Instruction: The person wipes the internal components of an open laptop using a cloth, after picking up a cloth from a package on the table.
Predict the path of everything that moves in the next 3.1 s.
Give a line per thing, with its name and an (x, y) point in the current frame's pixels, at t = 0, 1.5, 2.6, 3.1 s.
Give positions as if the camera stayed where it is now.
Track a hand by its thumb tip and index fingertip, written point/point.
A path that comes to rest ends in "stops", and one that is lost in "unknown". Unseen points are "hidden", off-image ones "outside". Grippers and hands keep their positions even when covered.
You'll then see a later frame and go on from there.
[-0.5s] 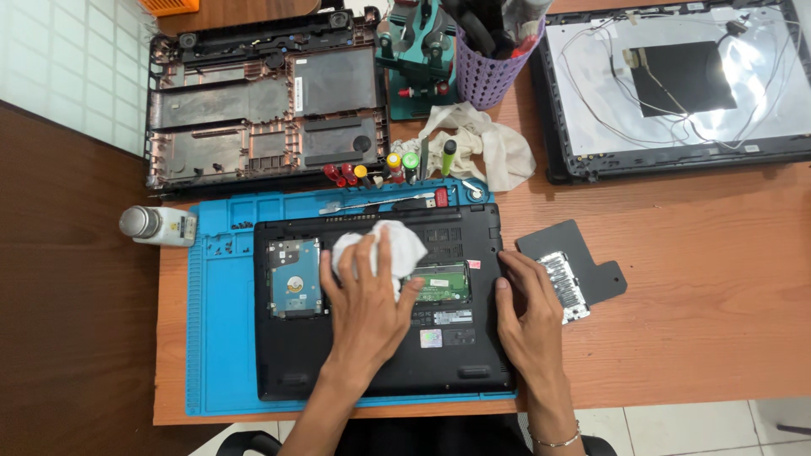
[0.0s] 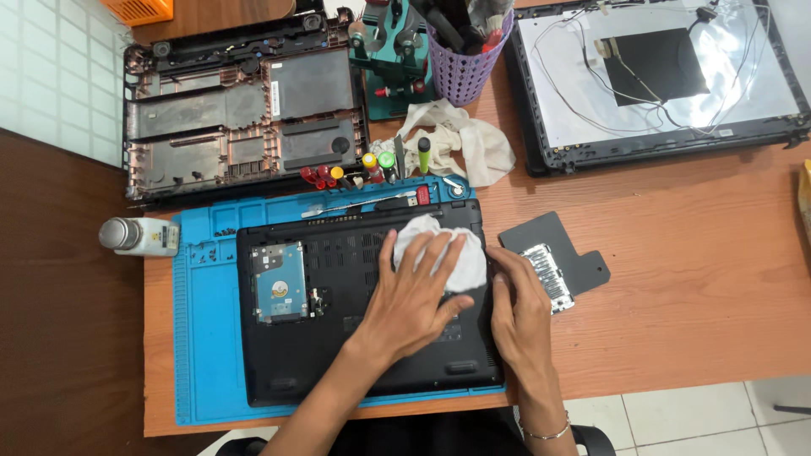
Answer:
white wiping cloth: (442, 255) (458, 336) (426, 368) (414, 360)
left hand: (473, 303)/(459, 238) (483, 392)/(485, 324) (439, 413)/(456, 365) (432, 417)/(441, 357)

